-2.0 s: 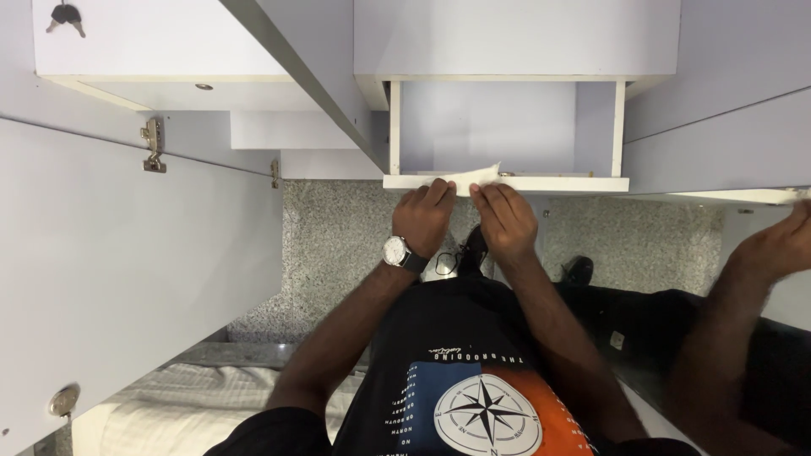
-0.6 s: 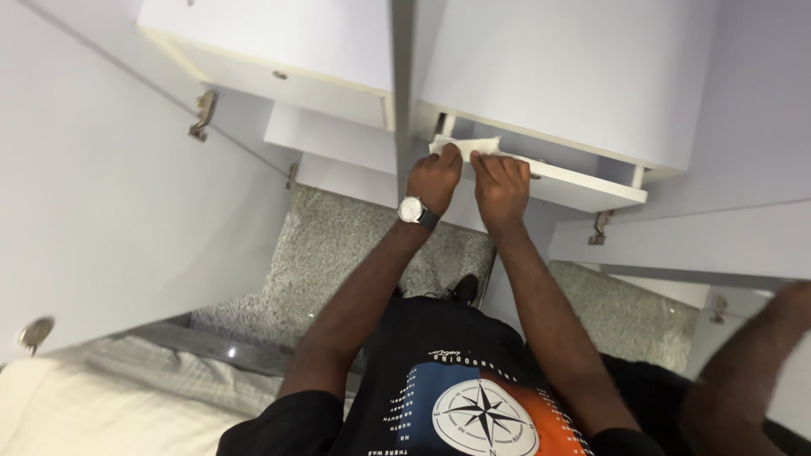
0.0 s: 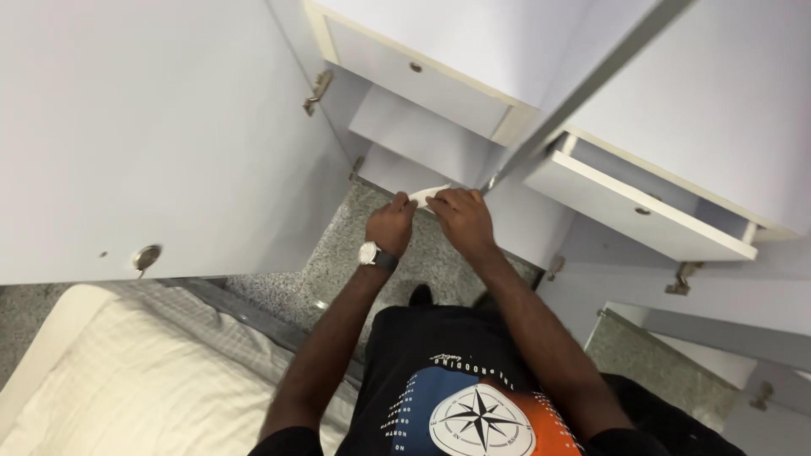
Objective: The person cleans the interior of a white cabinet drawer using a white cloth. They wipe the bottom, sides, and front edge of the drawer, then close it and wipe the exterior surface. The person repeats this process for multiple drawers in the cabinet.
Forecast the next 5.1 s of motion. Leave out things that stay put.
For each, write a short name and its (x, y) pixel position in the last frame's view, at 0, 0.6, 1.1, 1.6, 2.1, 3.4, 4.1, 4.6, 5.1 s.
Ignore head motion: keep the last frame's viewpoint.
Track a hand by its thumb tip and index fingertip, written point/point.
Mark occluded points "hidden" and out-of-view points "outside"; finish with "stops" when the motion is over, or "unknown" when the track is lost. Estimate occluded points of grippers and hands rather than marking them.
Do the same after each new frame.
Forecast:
white folded cloth: (426, 196) (529, 81) (555, 119) (561, 72) (430, 13) (374, 130) (516, 179) (570, 112) (551, 67)
left hand: (408, 210)/(414, 204) (478, 90)/(503, 65) (519, 114)/(553, 87) (533, 64)/(554, 52) (416, 24)/outside (353, 155)/(352, 120) (489, 199)/(501, 172) (545, 132)/(561, 107) (540, 78)/(542, 52)
right hand: (433, 210)/(429, 201) (520, 104)/(534, 90) (515, 121)/(537, 97) (531, 78)/(551, 49) (423, 33)/outside (359, 151)/(360, 121) (505, 209)/(522, 179) (561, 125)/(571, 103) (547, 79)/(554, 47)

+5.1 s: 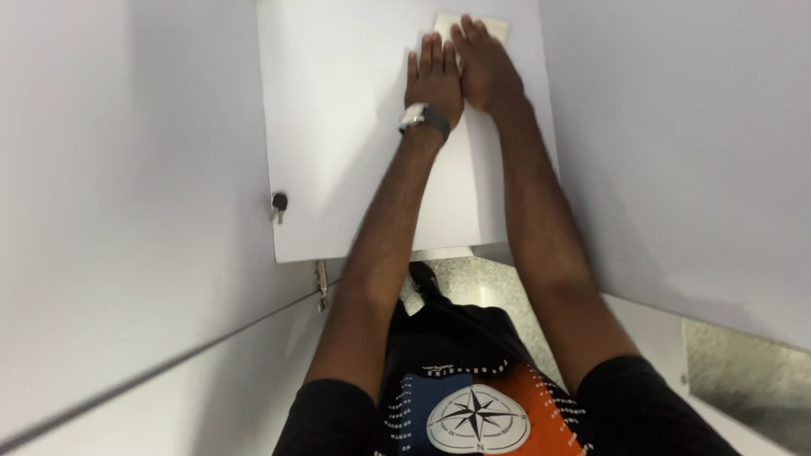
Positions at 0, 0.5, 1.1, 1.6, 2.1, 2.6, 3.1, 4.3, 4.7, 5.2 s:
white folded cloth: (466, 34) (456, 180) (546, 148) stops
bunch of black-headed keys: (279, 205) (279, 205) (363, 143) (447, 264) (446, 246) (442, 248) (441, 249) (434, 253) stops
left hand: (456, 68)/(446, 36) (372, 186)/(352, 165) (340, 174)/(337, 159) (439, 283)/(436, 268) (441, 275)/(434, 260) (443, 264)/(439, 250) (444, 258)/(439, 244) (371, 216)/(390, 212) (344, 217)/(367, 211) (341, 219)/(368, 211)
right hand: (464, 64)/(457, 26) (463, 204)/(454, 174) (482, 184)/(485, 158) (449, 284)/(445, 287) (448, 266)/(446, 262) (443, 273)/(445, 267) (443, 266)/(445, 261) (538, 246)/(533, 237) (564, 234)/(525, 219) (557, 228)/(519, 218)

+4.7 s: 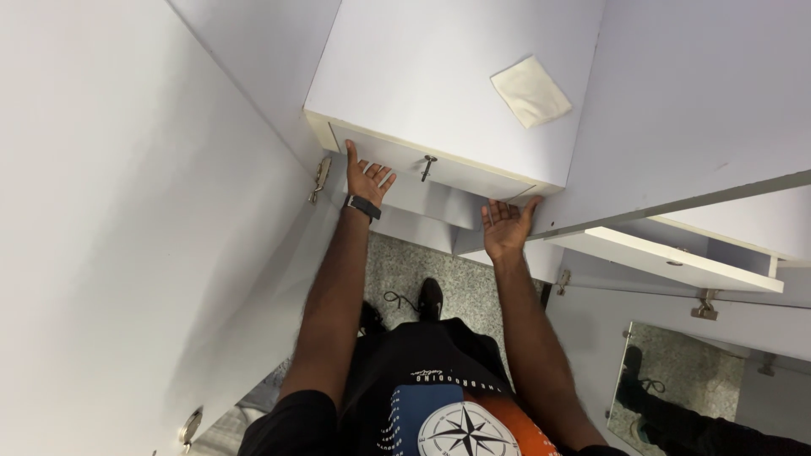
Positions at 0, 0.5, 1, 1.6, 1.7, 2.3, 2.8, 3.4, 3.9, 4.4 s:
white folded cloth: (531, 91) (531, 91) (531, 91) (531, 91) (531, 91) (531, 91) (531, 91) (531, 91) (577, 34) (397, 72)
bunch of black-headed keys: (427, 167) (427, 167) (422, 233) (414, 272) (412, 274) (390, 326) (367, 381) hidden hidden hidden
white drawer with lock: (430, 163) (428, 164) (433, 207) (429, 227) (423, 228) (417, 256) (399, 321) (413, 316) (489, 317) (489, 317)
left hand: (348, 140)/(364, 160) (344, 143)/(365, 160) (349, 201)/(316, 195) (397, 212)/(392, 223) (395, 218)/(389, 226) (386, 259)/(382, 263) (366, 303)/(362, 306) (381, 314)/(371, 323) (491, 185)/(479, 166) (390, 95)/(365, 74)
right hand: (541, 197)/(506, 195) (535, 195)/(501, 192) (520, 259)/(502, 253) (461, 255)/(468, 247) (454, 270)/(460, 254) (442, 320)/(455, 293) (421, 362)/(435, 337) (443, 362)/(451, 335) (553, 63)/(570, 39) (410, 98)/(391, 82)

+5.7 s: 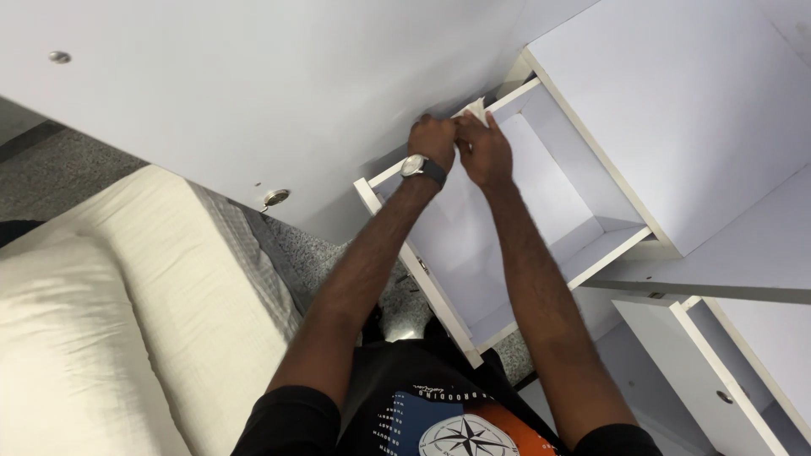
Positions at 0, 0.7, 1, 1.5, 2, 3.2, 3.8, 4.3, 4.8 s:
white folded cloth: (470, 115) (432, 156) (419, 164) (364, 203) (376, 219) (483, 422) (456, 427) (564, 364) (680, 293)
left hand: (446, 136)/(447, 131) (413, 174)/(411, 172) (405, 181)/(405, 180) (375, 194)/(383, 184) (394, 225)/(397, 228) (442, 382)/(448, 373) (430, 376)/(438, 356) (491, 330)/(490, 297) (571, 273)/(589, 261)
right hand: (463, 139)/(453, 134) (418, 178)/(415, 160) (421, 187)/(408, 173) (377, 215)/(381, 205) (383, 244)/(383, 234) (451, 391)/(445, 385) (435, 382)/(432, 373) (532, 347)/(521, 342) (593, 284)/(598, 271)

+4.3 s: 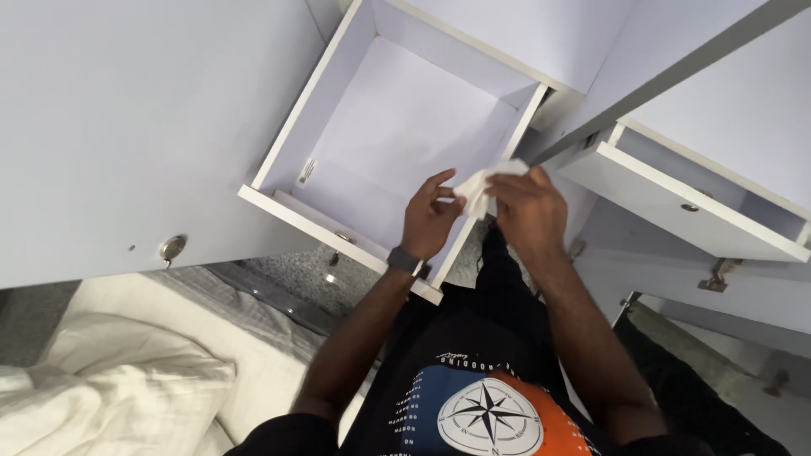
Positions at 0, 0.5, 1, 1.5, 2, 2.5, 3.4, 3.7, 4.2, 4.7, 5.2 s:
white folded cloth: (485, 185) (550, 72) (542, 76) (519, 124) (480, 198) (443, 235) (440, 240) (430, 101) (390, 41) (384, 39) (348, 92)
left hand: (463, 198)/(451, 170) (515, 99)/(525, 77) (521, 112)/(525, 104) (510, 158)/(503, 162) (471, 228)/(468, 217) (442, 257)/(437, 245) (436, 250)/(429, 249) (410, 118)/(417, 111) (399, 75)/(390, 53) (407, 75)/(386, 55) (368, 120)/(357, 112)
right hand: (503, 191)/(489, 193) (536, 96)/(533, 80) (523, 106)/(529, 75) (513, 152)/(501, 129) (480, 227)/(465, 209) (450, 254)/(431, 235) (446, 229)/(417, 216) (439, 88)/(419, 87) (414, 52)/(405, 40) (413, 61)/(385, 40) (390, 101)/(344, 89)

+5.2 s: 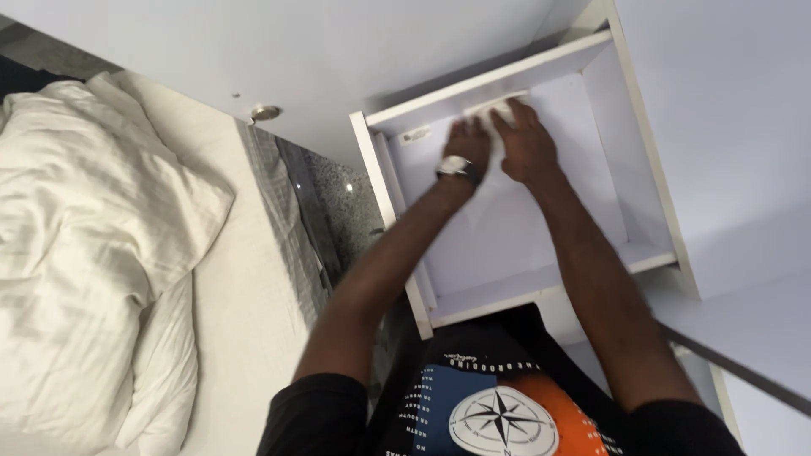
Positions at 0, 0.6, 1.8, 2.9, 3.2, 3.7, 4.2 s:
white folded cloth: (495, 114) (441, 146) (638, 228) (530, 304) (507, 286) (481, 194) (483, 123)
left hand: (484, 147)/(484, 132) (450, 180)/(442, 151) (611, 248)/(632, 237) (523, 276)/(529, 268) (500, 261)/(508, 248) (459, 217)/(470, 199) (450, 159)/(476, 133)
right hand: (516, 155)/(497, 111) (459, 179)/(444, 155) (630, 246)/(634, 249) (528, 296)/(537, 289) (506, 280)/(514, 270) (467, 239)/(485, 218) (480, 155)/(490, 128)

